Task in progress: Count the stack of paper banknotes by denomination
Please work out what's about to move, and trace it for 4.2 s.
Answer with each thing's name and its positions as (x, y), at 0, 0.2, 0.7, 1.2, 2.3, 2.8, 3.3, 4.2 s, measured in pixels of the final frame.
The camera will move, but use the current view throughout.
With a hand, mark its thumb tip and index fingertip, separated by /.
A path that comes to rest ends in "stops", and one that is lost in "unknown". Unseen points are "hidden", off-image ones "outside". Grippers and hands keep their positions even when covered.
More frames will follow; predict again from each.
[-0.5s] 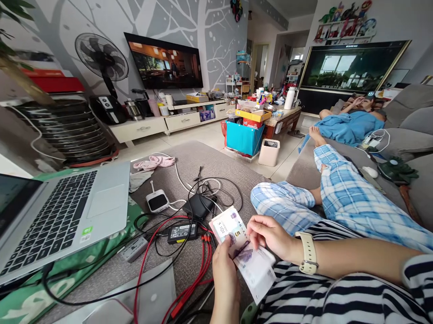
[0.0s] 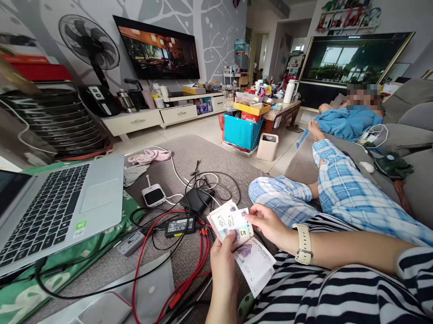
left hand: (236, 231)/(233, 224) (237, 232)/(234, 225) (227, 229)/(232, 223) (229, 229)/(232, 223) (231, 231)/(233, 223) (236, 232)/(234, 225) (230, 230)/(233, 224) (232, 231)/(232, 222)

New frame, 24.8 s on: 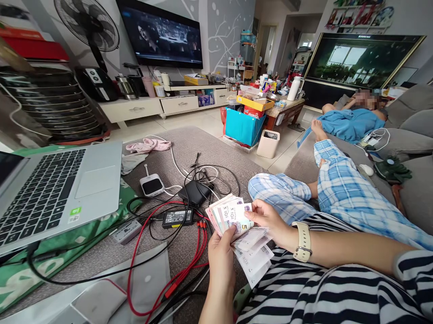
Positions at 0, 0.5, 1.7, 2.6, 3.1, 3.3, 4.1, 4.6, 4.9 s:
left hand: (236, 225)/(232, 216) (230, 223)/(230, 216) (232, 224)/(233, 215) (231, 226)/(235, 217) (230, 225)/(233, 218) (232, 226)/(231, 217) (236, 226)/(236, 217) (230, 223)/(233, 218) (224, 223)/(230, 217)

